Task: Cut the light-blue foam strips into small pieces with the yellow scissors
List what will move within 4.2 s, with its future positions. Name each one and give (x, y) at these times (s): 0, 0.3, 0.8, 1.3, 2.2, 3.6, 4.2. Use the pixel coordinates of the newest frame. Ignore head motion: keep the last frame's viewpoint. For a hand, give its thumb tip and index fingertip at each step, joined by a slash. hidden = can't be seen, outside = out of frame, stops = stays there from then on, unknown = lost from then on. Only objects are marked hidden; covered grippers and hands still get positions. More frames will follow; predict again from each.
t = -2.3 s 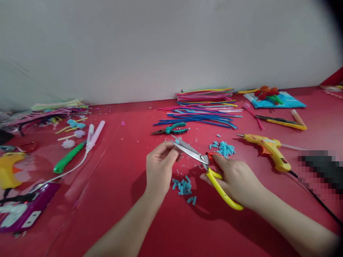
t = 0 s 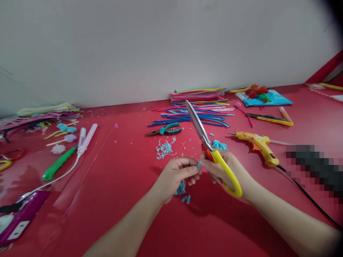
yellow-handled scissors: (211, 151) (207, 156) (203, 160) (199, 162) (200, 163) (209, 154) (215, 145)
small light-blue foam piece: (199, 166) (191, 159) (179, 149) (169, 143) (168, 142) (191, 159) hidden
left hand: (180, 168)/(182, 173) (179, 169)/(181, 168) (162, 152)/(161, 152) (152, 150)/(154, 149) (153, 149)/(153, 150) (173, 162)/(175, 163) (162, 153)/(162, 160)
right hand: (183, 162)/(185, 165) (184, 166)/(187, 167) (182, 169)/(193, 167) (182, 170)/(192, 166) (183, 170)/(193, 167) (182, 161)/(181, 162) (202, 149)/(205, 153)

